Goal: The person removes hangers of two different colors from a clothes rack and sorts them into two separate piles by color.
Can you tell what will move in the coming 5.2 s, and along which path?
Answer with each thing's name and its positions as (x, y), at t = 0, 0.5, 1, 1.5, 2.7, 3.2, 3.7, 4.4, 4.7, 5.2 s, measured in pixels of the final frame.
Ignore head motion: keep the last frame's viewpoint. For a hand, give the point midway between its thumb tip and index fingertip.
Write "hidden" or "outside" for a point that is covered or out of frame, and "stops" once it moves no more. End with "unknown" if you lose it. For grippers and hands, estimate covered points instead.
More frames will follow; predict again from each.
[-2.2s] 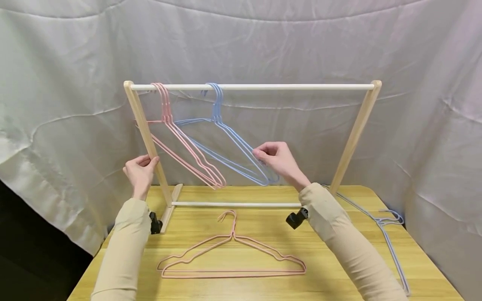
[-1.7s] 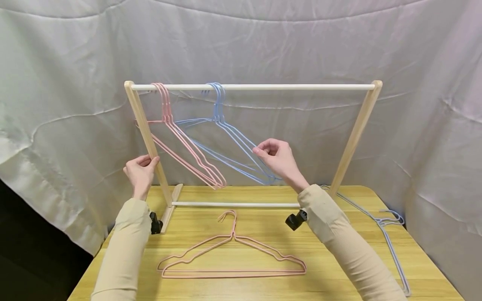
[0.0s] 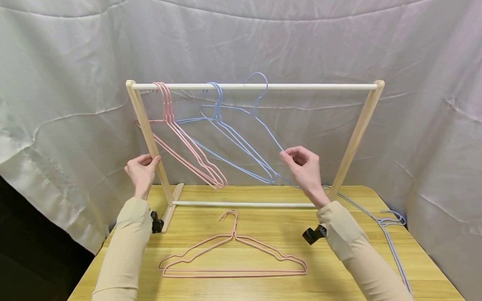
blue wire hanger: (255, 130) (268, 142) (289, 158) (310, 168) (366, 180) (391, 184) (405, 186) (411, 196) (397, 203) (379, 215)
right hand: (283, 155) (298, 166) (316, 185) (337, 198) (385, 219) (402, 225) (410, 230) (417, 236) (411, 239) (399, 245)

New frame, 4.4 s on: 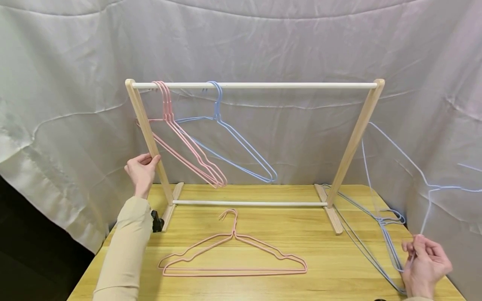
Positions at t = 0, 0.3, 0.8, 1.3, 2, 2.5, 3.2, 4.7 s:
blue wire hanger: (411, 195) (397, 202) (379, 214) (373, 220) (373, 223) (371, 228) stops
blue wire hanger: (225, 135) (225, 135) (225, 135) (225, 135) (225, 135) (225, 135) (225, 135) (230, 125)
right hand: (417, 235) (410, 238) (398, 244) (395, 246) (396, 247) (389, 236) (282, 163) (254, 141)

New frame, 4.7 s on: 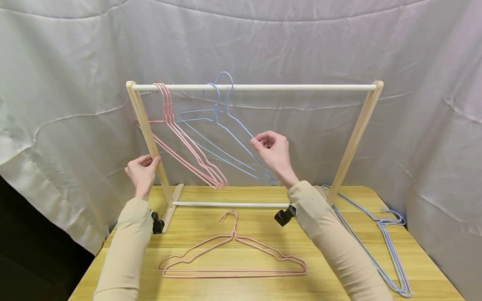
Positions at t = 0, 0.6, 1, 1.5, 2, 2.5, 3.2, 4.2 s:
blue wire hanger: (230, 126) (237, 126) (245, 127) (256, 137) (276, 148) (297, 157) (325, 168) (371, 176)
right hand: (254, 142) (263, 145) (273, 148) (283, 157) (302, 170) (321, 181) (348, 195) (386, 209)

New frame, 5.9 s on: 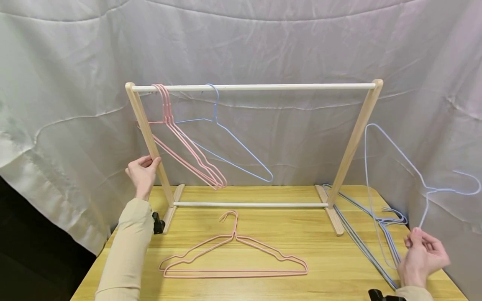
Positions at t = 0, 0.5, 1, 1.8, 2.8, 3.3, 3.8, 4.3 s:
blue wire hanger: (408, 196) (389, 211) (379, 219) (376, 223) (374, 229) stops
blue wire hanger: (222, 137) (222, 137) (222, 137) (222, 137) (222, 137) (222, 137) (223, 135) (228, 126)
right hand: (417, 226) (407, 236) (401, 241) (401, 244) (301, 176) (253, 159) (252, 155) (259, 155)

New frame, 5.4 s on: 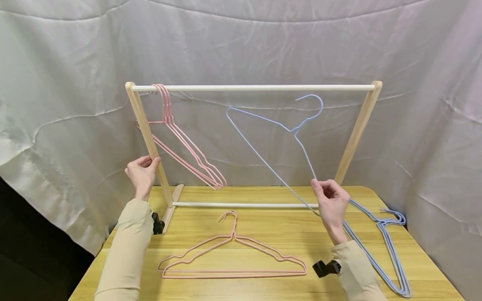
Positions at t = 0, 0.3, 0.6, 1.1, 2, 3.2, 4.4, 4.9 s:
blue wire hanger: (286, 148) (306, 153) (325, 157) (366, 166) (418, 183) (373, 215) (371, 229) (371, 229)
right hand: (316, 184) (330, 192) (347, 199) (378, 210) (418, 231) (396, 245) (399, 242) (310, 191)

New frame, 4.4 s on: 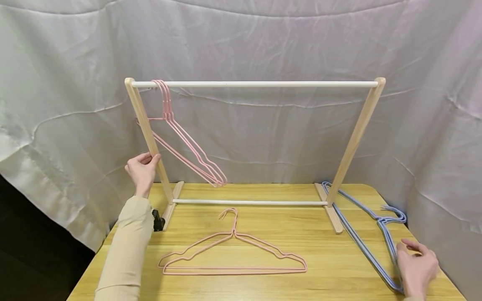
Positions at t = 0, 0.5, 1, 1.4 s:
right hand: (400, 240) (311, 188) (217, 153) (200, 150)

